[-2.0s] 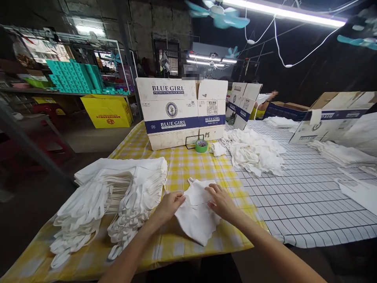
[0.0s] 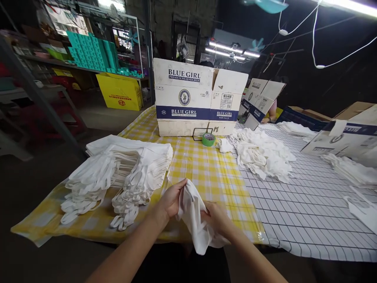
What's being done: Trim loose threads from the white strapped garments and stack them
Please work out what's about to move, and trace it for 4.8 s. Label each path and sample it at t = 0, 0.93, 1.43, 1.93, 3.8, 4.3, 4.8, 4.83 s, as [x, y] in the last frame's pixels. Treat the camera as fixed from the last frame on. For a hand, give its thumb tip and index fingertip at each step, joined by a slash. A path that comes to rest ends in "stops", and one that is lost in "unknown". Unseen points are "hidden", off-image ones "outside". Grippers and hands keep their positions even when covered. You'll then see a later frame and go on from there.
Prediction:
white strapped camisole: [196, 215] [213, 183] [216, 214] [221, 222] [293, 234] [248, 235] [231, 235] [227, 229]
left hand: [189, 180]/[192, 188] [197, 150]/[197, 157] [214, 246]/[220, 250] [208, 184]/[209, 182] [176, 160]/[176, 157] unknown
right hand: [203, 210]/[204, 213] [238, 157]/[234, 160] unknown

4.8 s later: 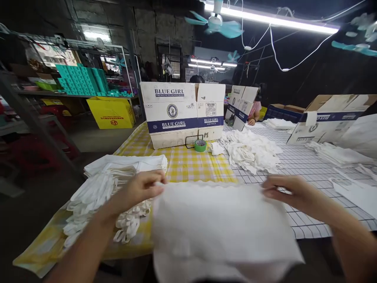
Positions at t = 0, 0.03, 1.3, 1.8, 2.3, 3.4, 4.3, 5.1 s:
white strapped camisole: [221, 224] [216, 220] [204, 188] [206, 189] [204, 191] [205, 187] stops
right hand: [267, 199]/[268, 201] [255, 192]/[256, 195] [224, 189]/[221, 178] [228, 187]/[227, 178] [230, 182]/[232, 184] [237, 242]/[236, 243] outside/[269, 280] [249, 245]/[249, 261]

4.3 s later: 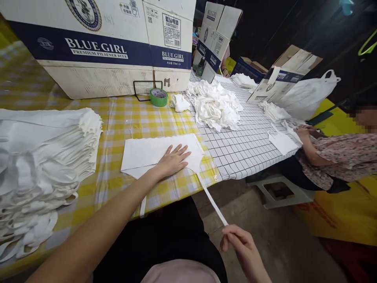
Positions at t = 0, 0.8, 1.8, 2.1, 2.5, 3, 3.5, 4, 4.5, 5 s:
left hand: [186, 163]/[191, 153] [207, 204]/[210, 195] [190, 173]/[188, 181] [183, 160]/[185, 155] [181, 155]/[182, 158] [182, 153]/[181, 155] [182, 153]/[181, 156] [181, 153]/[181, 156] [181, 153]/[180, 158] [186, 160]/[186, 152]
right hand: [230, 232]/[221, 223] [210, 206]/[208, 219] [195, 177]/[190, 176] [195, 161]/[193, 163] [191, 154]/[189, 156] [188, 150]/[186, 153] [190, 150]/[187, 154] [186, 151]/[184, 154] [185, 152]/[181, 155] [205, 172]/[204, 168]

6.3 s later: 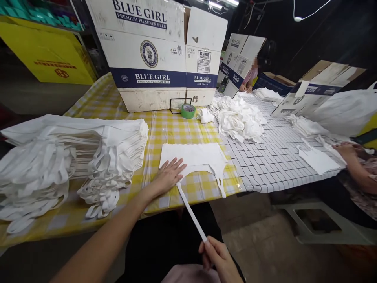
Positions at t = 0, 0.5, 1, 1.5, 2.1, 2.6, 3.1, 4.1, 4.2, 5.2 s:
left hand: [182, 175]/[187, 165] [190, 208]/[208, 195] [199, 208]/[203, 216] [195, 201]/[197, 214] [190, 190]/[194, 202] [181, 167]/[183, 165] [182, 166]/[181, 168] [185, 162]/[184, 163] [184, 162]/[184, 163] [180, 166]/[185, 162]
right hand: [205, 240]/[200, 253] [216, 246]/[211, 221] [213, 204]/[209, 190] [196, 197]/[190, 194] [190, 191]/[189, 189] [189, 164]/[189, 167] [188, 161]/[187, 162] [191, 163]/[187, 163] [191, 163]/[187, 163] [198, 166]/[189, 166]

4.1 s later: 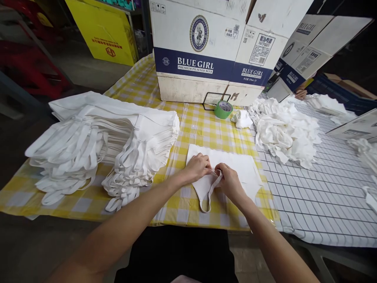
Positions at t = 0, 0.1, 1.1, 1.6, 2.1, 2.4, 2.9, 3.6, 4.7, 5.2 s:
left hand: [213, 171]/[212, 172] [213, 171]/[212, 172] [209, 177]/[215, 172] [201, 169]/[206, 168] [211, 172]/[214, 156] [210, 164]/[208, 149] [201, 163]/[199, 147] [213, 183]/[220, 169] [247, 196]/[256, 185] [198, 149]/[192, 142]
right hand: [221, 176]/[217, 174] [221, 176]/[216, 174] [237, 190]/[223, 183] [248, 271]/[228, 234] [243, 166]/[242, 154] [243, 161]/[243, 151] [249, 167]/[249, 157] [206, 237]/[202, 231] [261, 236]/[255, 236] [278, 189]/[273, 184]

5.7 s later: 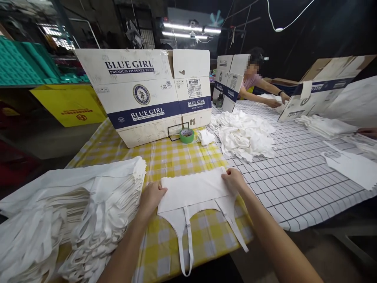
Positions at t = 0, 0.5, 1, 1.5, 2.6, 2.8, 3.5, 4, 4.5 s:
left hand: [165, 189]/[160, 193] [167, 185]/[164, 182] [219, 176]/[220, 174] [218, 175]/[220, 178] [217, 177]/[219, 180] [217, 177]/[218, 181] [218, 180]/[219, 180] [219, 179]/[221, 182] [218, 182]/[222, 182]
right hand: [224, 175]/[227, 177] [222, 168]/[223, 174] [222, 173]/[222, 177] [223, 175]/[223, 177] [223, 176]/[220, 177] [223, 178]/[220, 180] [224, 179]/[221, 182] stops

